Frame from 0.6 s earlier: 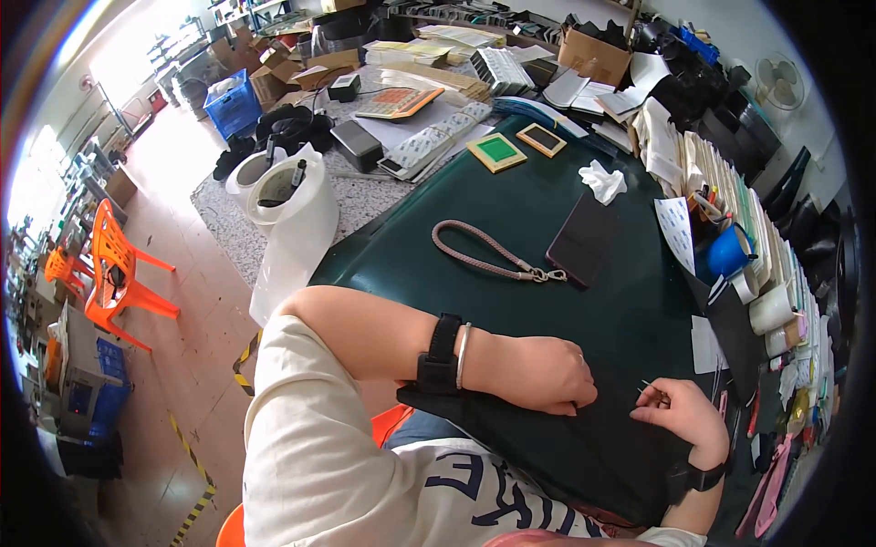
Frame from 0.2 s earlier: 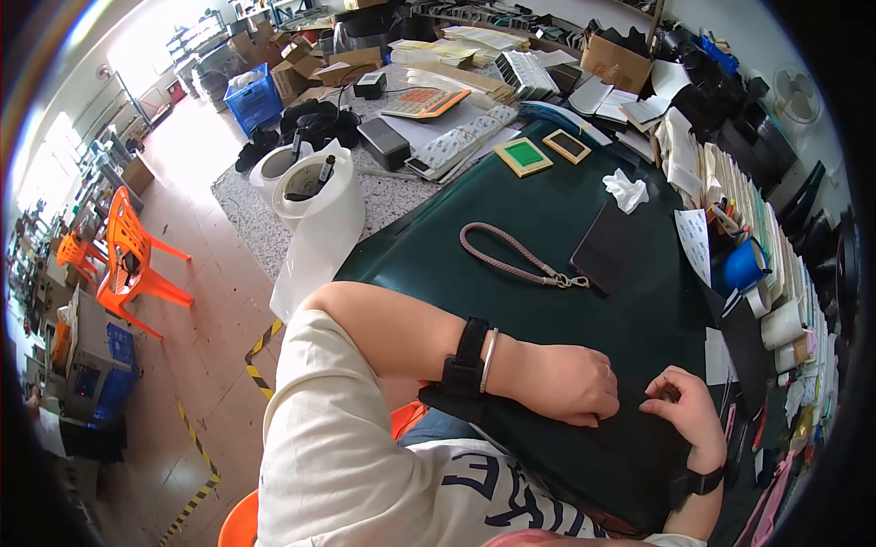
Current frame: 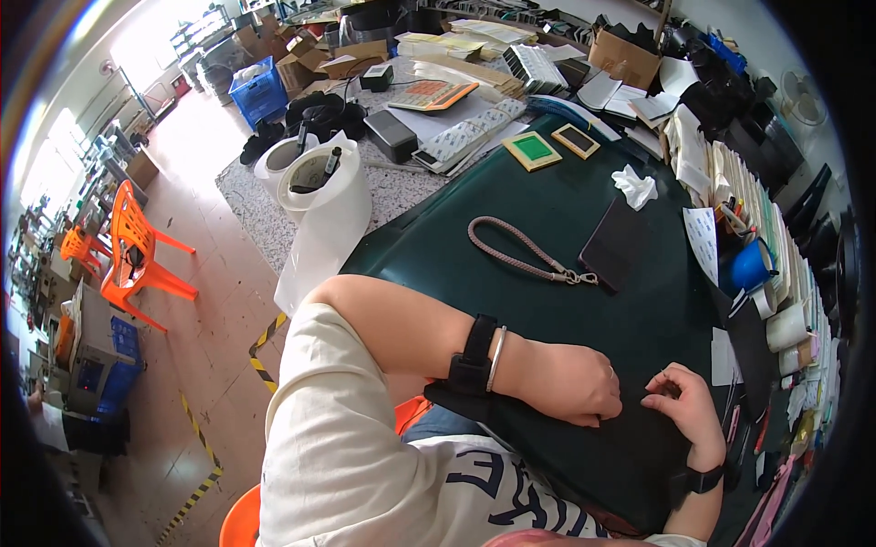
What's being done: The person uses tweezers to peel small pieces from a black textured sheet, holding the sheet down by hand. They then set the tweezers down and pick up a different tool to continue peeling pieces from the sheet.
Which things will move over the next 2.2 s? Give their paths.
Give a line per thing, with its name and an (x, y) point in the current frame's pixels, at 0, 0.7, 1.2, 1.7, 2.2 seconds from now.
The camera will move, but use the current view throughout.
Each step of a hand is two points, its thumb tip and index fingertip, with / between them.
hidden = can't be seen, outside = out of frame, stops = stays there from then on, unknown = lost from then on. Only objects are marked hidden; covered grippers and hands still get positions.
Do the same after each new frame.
metal tweezers: hidden hidden (681, 384) (662, 379) (656, 382)
left hand: (591, 429)/(594, 414) (588, 432)/(594, 417) (584, 436)/(591, 423) (565, 431)/(570, 420) (564, 431)/(568, 420)
right hand: (640, 406)/(652, 395) (690, 368)/(695, 338) (676, 383)/(655, 384) (629, 391)/(637, 382) (623, 388)/(640, 380)

